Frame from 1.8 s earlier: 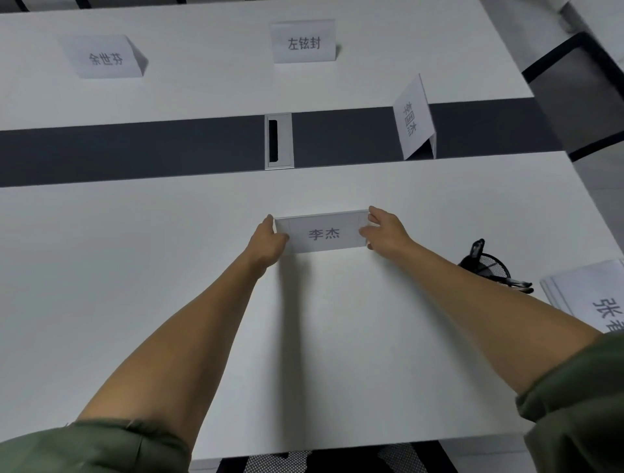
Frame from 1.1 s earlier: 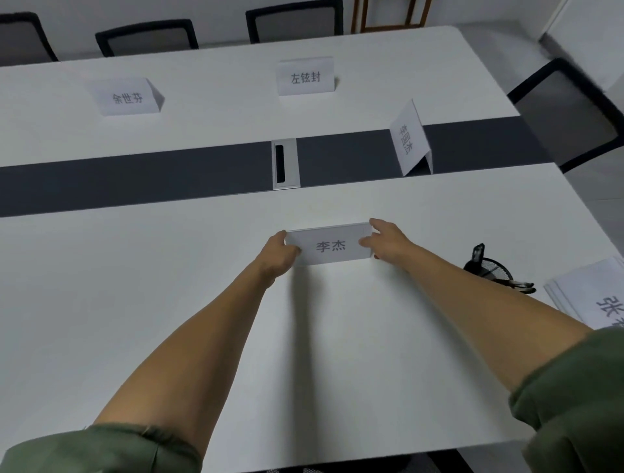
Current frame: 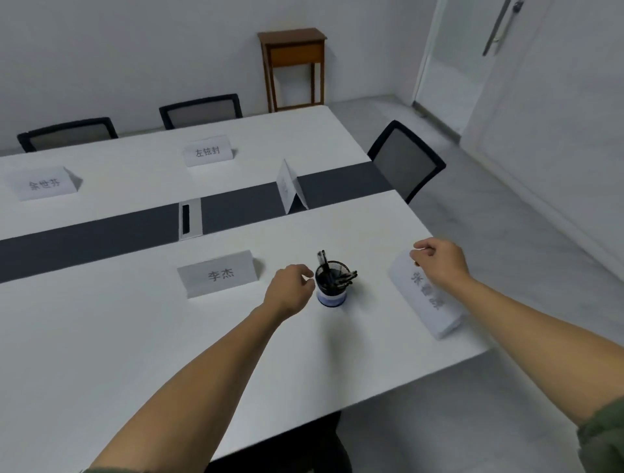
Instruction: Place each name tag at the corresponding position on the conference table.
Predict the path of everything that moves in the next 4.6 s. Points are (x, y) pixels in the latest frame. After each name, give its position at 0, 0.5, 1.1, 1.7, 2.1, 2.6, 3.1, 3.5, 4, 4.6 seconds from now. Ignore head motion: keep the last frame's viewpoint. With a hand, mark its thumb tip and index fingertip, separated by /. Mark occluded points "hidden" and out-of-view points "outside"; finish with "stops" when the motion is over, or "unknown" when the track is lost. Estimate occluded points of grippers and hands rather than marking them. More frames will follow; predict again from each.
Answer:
white name tag 张春源: (427, 292) (424, 290) (448, 246) (437, 244) (438, 242) (422, 234) (392, 234) (338, 317) outside outside
white name tag 左亮平: hidden hidden (435, 288) (439, 276) (449, 278) (443, 267) (431, 299) outside outside hidden
left hand: (309, 280)/(312, 276) (367, 332)/(362, 328) (397, 284)/(389, 285) (454, 280)/(427, 290) (445, 285)/(436, 289) (440, 276)/(423, 280) (425, 308)/(402, 314) outside outside unknown
right hand: (413, 254)/(414, 249) (435, 295)/(450, 282) (464, 245)/(467, 243) (464, 235)/(459, 233) (467, 233)/(461, 230) (455, 226)/(450, 223) (438, 229)/(426, 223) (399, 330)/(381, 312) outside outside

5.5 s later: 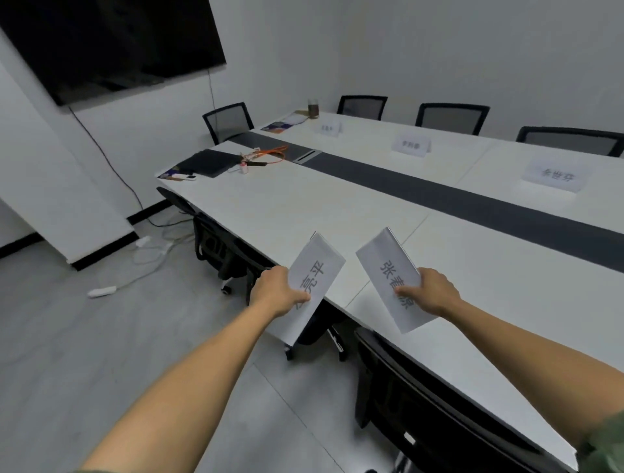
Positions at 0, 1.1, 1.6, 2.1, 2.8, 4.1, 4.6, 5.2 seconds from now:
white name tag 张春源: (395, 280) (436, 275) (447, 270) (449, 268) (471, 273) (493, 273) stops
white name tag 左亮平: (305, 287) (354, 218) (362, 219) (362, 218) (362, 218) (362, 218) (362, 218) (339, 204)
left hand: (309, 296)/(297, 287) (350, 226)/(352, 220) (357, 227)/(357, 221) (391, 210)/(397, 204) (452, 246)/(452, 245) (396, 224)/(398, 225) (325, 210)/(329, 209) (323, 201)/(324, 198)
right hand: (394, 288)/(406, 285) (433, 269)/(441, 271) (446, 265)/(458, 261) (466, 269)/(485, 274) (509, 284)/(502, 287) (477, 222)/(480, 221) (384, 211)/(396, 212) (361, 211)/(364, 217)

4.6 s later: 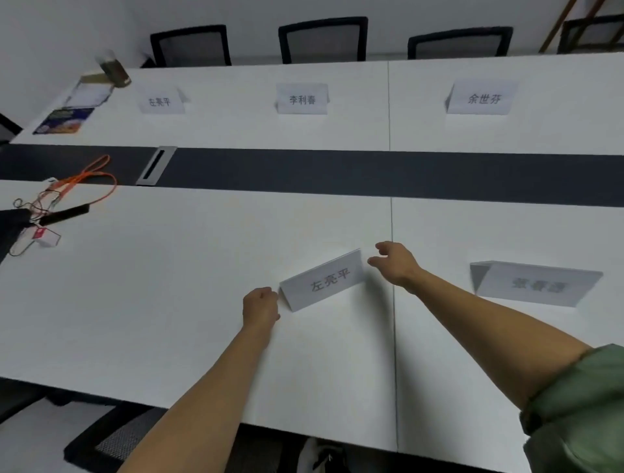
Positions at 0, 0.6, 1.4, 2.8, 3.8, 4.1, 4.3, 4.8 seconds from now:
white name tag 左亮平: (324, 280) (292, 274) (257, 260) (283, 274) stops
left hand: (273, 297)/(278, 292) (255, 273)/(255, 270) (225, 253)/(224, 249) outside unknown
right hand: (370, 259)/(379, 246) (329, 267)/(334, 271) (285, 262)/(286, 257) outside unknown

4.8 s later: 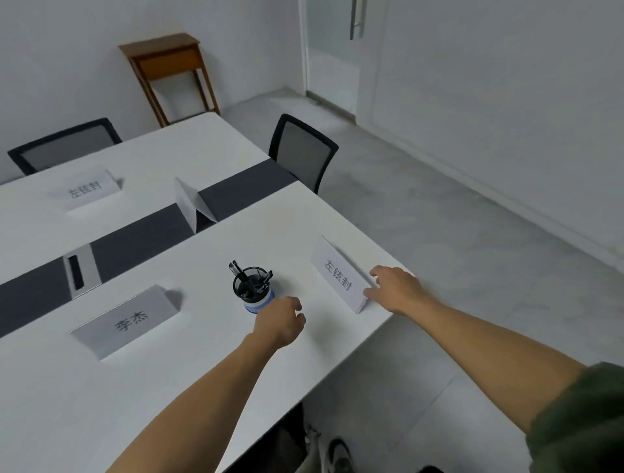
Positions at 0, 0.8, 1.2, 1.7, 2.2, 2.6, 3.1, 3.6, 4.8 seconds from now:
white name tag 左铉封: (340, 274) (338, 252) (368, 229) (378, 263) (366, 260) (357, 248) (353, 269) (256, 398) hidden
white name tag 张春源: hidden (341, 279) (341, 279) (341, 279) (331, 277) (327, 278) (333, 325) outside hidden
left hand: (301, 312)/(298, 304) (303, 315)/(294, 313) (323, 287)/(320, 274) (323, 272)/(328, 257) (320, 284)/(314, 276) (324, 288)/(307, 286) (334, 335)/(307, 346) outside unknown
right hand: (365, 290)/(375, 279) (342, 253)/(347, 246) (374, 227)/(376, 221) (386, 261)/(386, 250) (369, 264)/(369, 250) (364, 252)/(357, 238) (368, 271)/(347, 253) (280, 403)/(238, 380) unknown

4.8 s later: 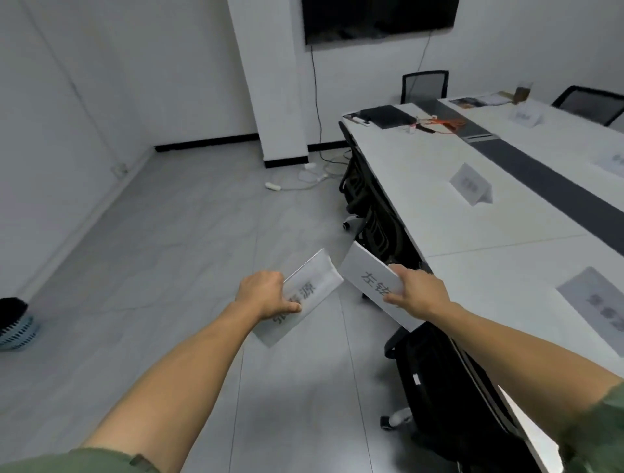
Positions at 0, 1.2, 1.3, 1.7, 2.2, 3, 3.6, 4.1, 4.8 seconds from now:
white name tag 左铉封: (381, 286) (340, 139) (341, 132) (350, 119) (380, 121) (386, 144) (386, 142) (386, 140) (397, 137)
white name tag 张春源: (297, 296) (297, 124) (299, 118) (308, 97) (345, 89) (368, 108) (374, 111) hidden hidden
left hand: (302, 306)/(280, 294) (299, 135)/(291, 132) (301, 128)/(293, 126) (311, 108)/(307, 104) (347, 101)/(345, 98) (367, 120)/(368, 118) (373, 123)/(376, 122) (388, 117)/(393, 119) (399, 123)/(402, 126)
right hand: (383, 296)/(383, 269) (338, 138)/(343, 131) (339, 131)/(343, 124) (347, 117)/(354, 112) (375, 118)/(385, 114) (383, 138)/(395, 138) (384, 136)/(396, 137) (385, 133)/(397, 136) (403, 135)/(401, 141)

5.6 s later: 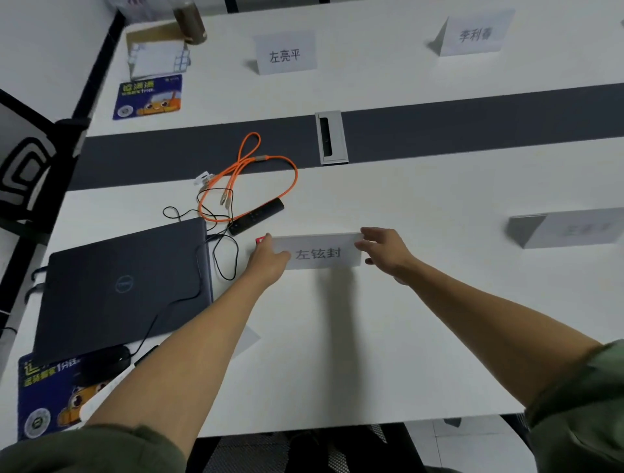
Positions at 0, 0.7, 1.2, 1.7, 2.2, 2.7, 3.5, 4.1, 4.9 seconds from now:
white name tag 张春源: (246, 339) (246, 339) (246, 339) (176, 383) (105, 427) outside outside outside (85, 167)
left hand: (286, 252)/(274, 240) (282, 254)/(278, 247) (208, 278)/(204, 268) (137, 394)/(138, 376) (77, 403)/(91, 388) outside outside outside (94, 142)/(106, 134)
right hand: (360, 243)/(365, 230) (354, 244)/(361, 225) (326, 243)/(325, 235) (231, 322)/(242, 302) (189, 331)/(202, 314) outside outside (36, 230)/(51, 231) (124, 190)/(141, 191)

